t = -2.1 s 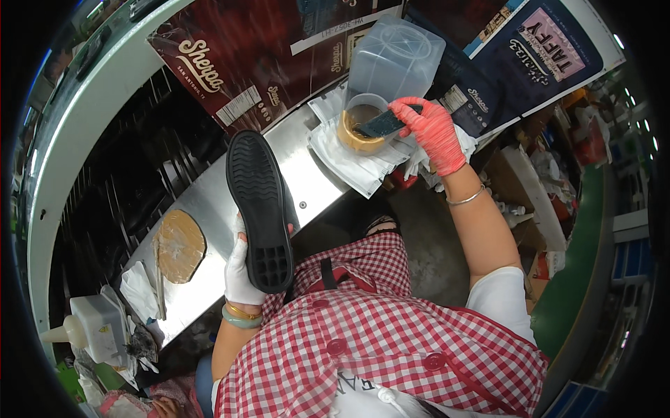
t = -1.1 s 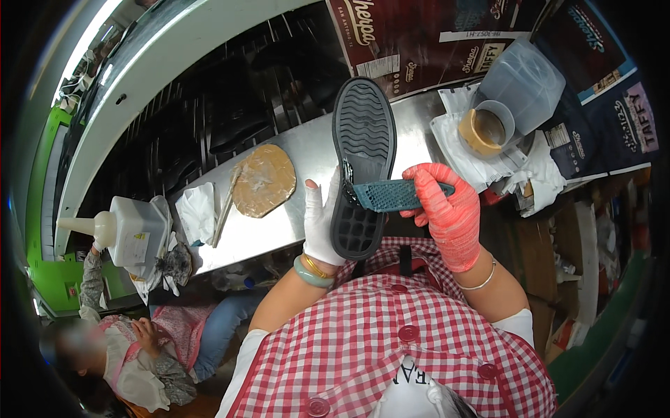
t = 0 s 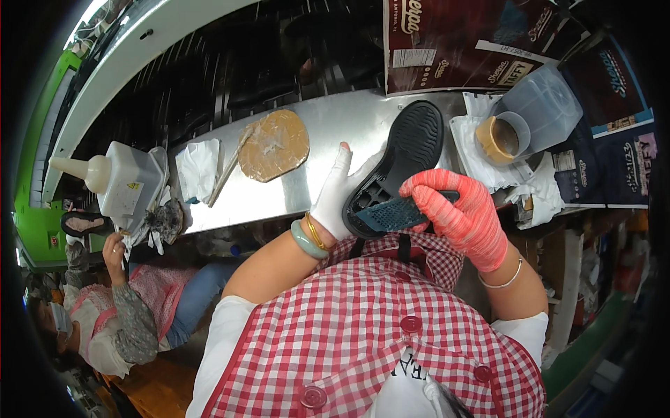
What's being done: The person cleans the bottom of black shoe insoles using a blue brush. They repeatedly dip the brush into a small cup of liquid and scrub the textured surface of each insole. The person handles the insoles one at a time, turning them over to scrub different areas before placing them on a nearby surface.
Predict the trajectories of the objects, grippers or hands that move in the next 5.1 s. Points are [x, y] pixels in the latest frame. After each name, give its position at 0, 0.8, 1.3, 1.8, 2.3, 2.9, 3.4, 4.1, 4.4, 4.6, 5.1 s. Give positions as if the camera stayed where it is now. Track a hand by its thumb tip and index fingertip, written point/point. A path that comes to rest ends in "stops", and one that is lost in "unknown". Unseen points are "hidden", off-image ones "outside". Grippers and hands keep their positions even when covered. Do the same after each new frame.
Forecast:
blue brush: [402, 211] [369, 207] [416, 212] [531, 141] [519, 149] [421, 162] [440, 142] [452, 146] [429, 173] [415, 185] [388, 207]
black shoe sole: [398, 169] [389, 221] [382, 220] [339, 112] [364, 171] [388, 142] [395, 145] [400, 155] [394, 147] [385, 144] [379, 157]
left hand: [340, 141]/[401, 150] [358, 142]/[403, 185] [348, 140]/[395, 200] [313, 129]/[341, 107] [323, 176]/[363, 177] [340, 164]/[394, 149] [357, 200]/[403, 169] [360, 209]/[402, 179] [350, 184]/[393, 167] [336, 168]/[390, 162] [321, 157]/[375, 156]
right hand: [420, 193]/[406, 193] [368, 187]/[364, 193] [432, 193]/[424, 197] [552, 137]/[543, 136] [538, 143]/[530, 143] [458, 155]/[438, 147] [478, 139]/[457, 128] [485, 137]/[465, 132] [460, 158]/[439, 157] [443, 167]/[423, 169] [411, 192]/[396, 191]

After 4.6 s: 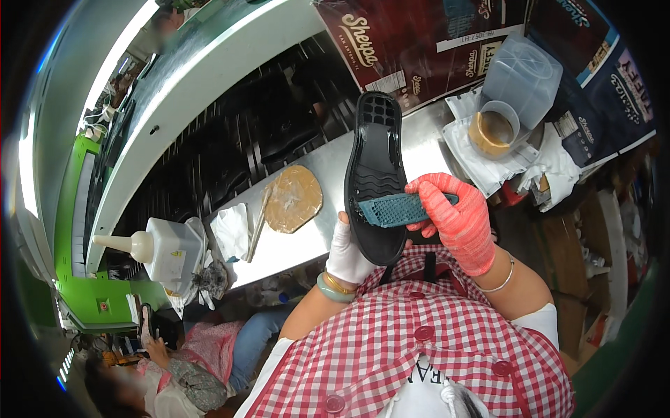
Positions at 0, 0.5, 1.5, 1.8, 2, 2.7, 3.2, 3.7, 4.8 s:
blue brush: [403, 209] [386, 235] [328, 209] [342, 202] [355, 198] [408, 205] [342, 213] [390, 162] [435, 163]
black shoe sole: [376, 178] [387, 186] [363, 217] [360, 215] [362, 215] [357, 214] [374, 222] [359, 210] [228, 15]
left hand: [336, 211]/[387, 191] [327, 202]/[375, 189] [326, 204]/[345, 200] [320, 206]/[335, 193] [324, 215]/[329, 189] [321, 191]/[332, 183] [332, 187]/[359, 205] [296, 212]/[336, 206] [135, 126]/[117, 137]
right hand: [423, 186]/[409, 191] [401, 216]/[391, 219] [326, 192]/[330, 196] [341, 184]/[345, 191] [354, 182]/[356, 187] [417, 190]/[415, 195] [372, 234]/[360, 220] [433, 207]/[429, 181] [455, 189]/[460, 169]

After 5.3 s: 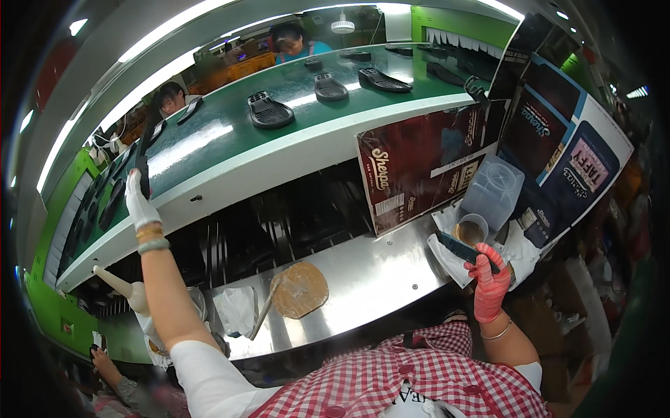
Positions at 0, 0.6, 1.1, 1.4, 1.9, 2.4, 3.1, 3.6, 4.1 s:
blue brush: [464, 251] [483, 233] [482, 232] [484, 239] [412, 272] [405, 307] [399, 321] [382, 322] [382, 323]
black shoe sole: [141, 172] [389, 287] [390, 280] [390, 279] [388, 285] [381, 278] [393, 293] [394, 323] [392, 328]
left hand: [139, 174]/[139, 168] [388, 322]/[386, 295] [370, 291]/[391, 288] [364, 287]/[389, 282] [343, 292]/[388, 285] [341, 286]/[380, 274] [350, 283]/[395, 279] [363, 280]/[405, 294] [364, 283]/[401, 303]
right hand: [482, 259]/[480, 248] [491, 227]/[488, 227] [493, 223]/[488, 224] [499, 228]/[492, 231] [430, 256]/[420, 260] [418, 294]/[410, 296] [406, 305]/[399, 307] [380, 309]/[381, 311] [385, 314]/[383, 315]

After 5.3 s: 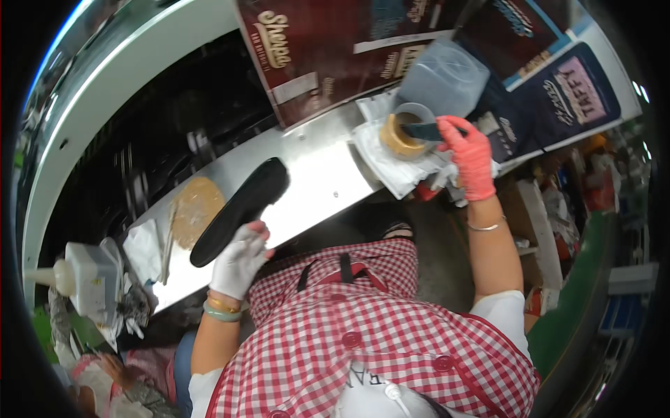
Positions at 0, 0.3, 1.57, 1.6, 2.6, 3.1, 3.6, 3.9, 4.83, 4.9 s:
blue brush: [427, 131] [432, 132] [430, 137] [432, 139] [344, 173] [375, 133] [339, 208] [326, 229] [280, 246] [273, 245]
black shoe sole: [241, 211] [242, 219] [289, 206] [291, 205] [303, 183] [317, 192] [306, 185] [299, 189] [294, 225] [289, 227]
left hand: [243, 245]/[256, 224] [257, 274]/[252, 247] [251, 231]/[288, 219] [252, 227]/[290, 214] [275, 250]/[310, 200] [288, 269]/[322, 216] [269, 235]/[308, 202] [254, 219]/[302, 201] [244, 212]/[283, 203] [244, 208]/[285, 203]
right hand: [445, 123]/[442, 120] [448, 124]/[446, 121] [446, 125]/[440, 126] [448, 127]/[441, 128] [376, 159]/[360, 153] [408, 119]/[389, 118] [364, 187]/[349, 189] [346, 210]/[335, 212] [286, 223]/[282, 228] [276, 221]/[274, 227]

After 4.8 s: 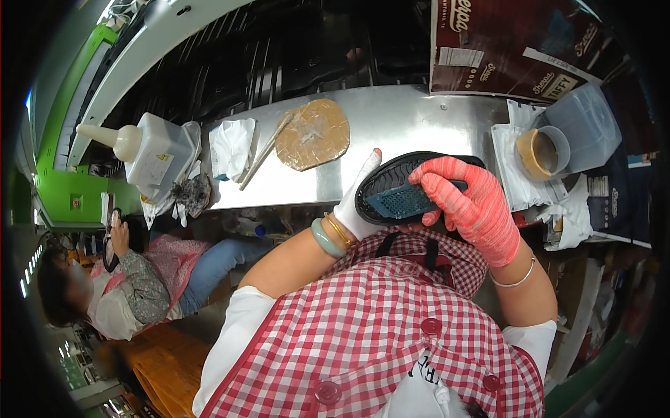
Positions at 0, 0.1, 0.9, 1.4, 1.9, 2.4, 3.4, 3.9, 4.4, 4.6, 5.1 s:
blue brush: [408, 199] [401, 194] [396, 155] [420, 165] [453, 172] [406, 185] [445, 155] [444, 156] [515, 151] [512, 161] [449, 140]
black shoe sole: [417, 186] [411, 186] [394, 176] [393, 175] [391, 174] [392, 175] [379, 185] [378, 185] [352, 129] outside outside
left hand: [369, 150]/[416, 159] [371, 146]/[417, 160] [368, 122]/[396, 155] [368, 120]/[387, 159] [371, 123]/[390, 160] [364, 126]/[389, 162] [340, 201]/[374, 203] [337, 201]/[370, 200] [283, 179]/[341, 143] [178, 6]/outside [179, 2]/outside
right hand: [429, 179]/[416, 182] [420, 172]/[408, 177] [407, 135]/[401, 144] [435, 144]/[427, 151] [484, 167]/[475, 164] [426, 215]/[421, 195] [464, 150]/[453, 146] [464, 150]/[453, 146] [545, 176]/[535, 157] [535, 179]/[527, 159] [446, 165]/[455, 145]

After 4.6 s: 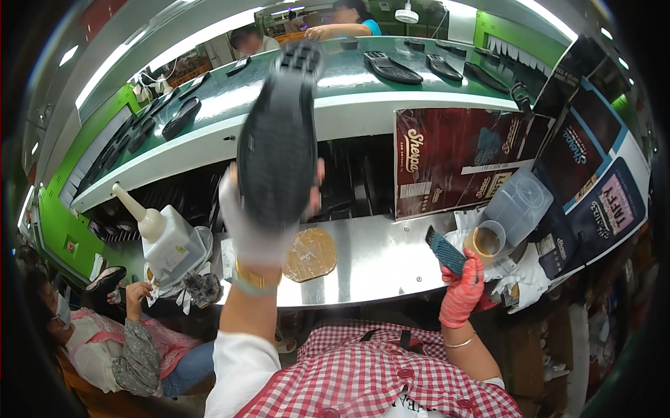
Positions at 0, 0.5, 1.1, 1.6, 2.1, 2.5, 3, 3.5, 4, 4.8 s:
blue brush: [448, 253] [402, 251] [392, 246] [420, 259] [432, 281] [422, 288] [410, 288] [412, 289] [408, 288] [491, 251]
black shoe sole: [278, 141] [293, 76] stops
black shoe sole: [181, 117] [181, 117] [161, 119] [316, 200] [374, 263] [374, 263] [374, 263] [374, 263] [374, 263] [369, 262]
left hand: [238, 160]/[289, 141] [209, 131]/[204, 119] [153, 127]/[145, 124] [282, 271]/[271, 235] [407, 351]/[440, 358] [284, 369]/[327, 413] [360, 339]/outside [299, 348]/[383, 399] [269, 355]/[314, 389] [352, 282]/[340, 266]
right hand: [468, 259]/[460, 248] [402, 270]/[407, 254] [391, 266]/[395, 251] [416, 279]/[423, 264] [430, 301]/[438, 285] [419, 308]/[426, 289] [408, 307]/[415, 290] [411, 308]/[417, 289] [404, 307]/[411, 290] [501, 259]/[501, 249]

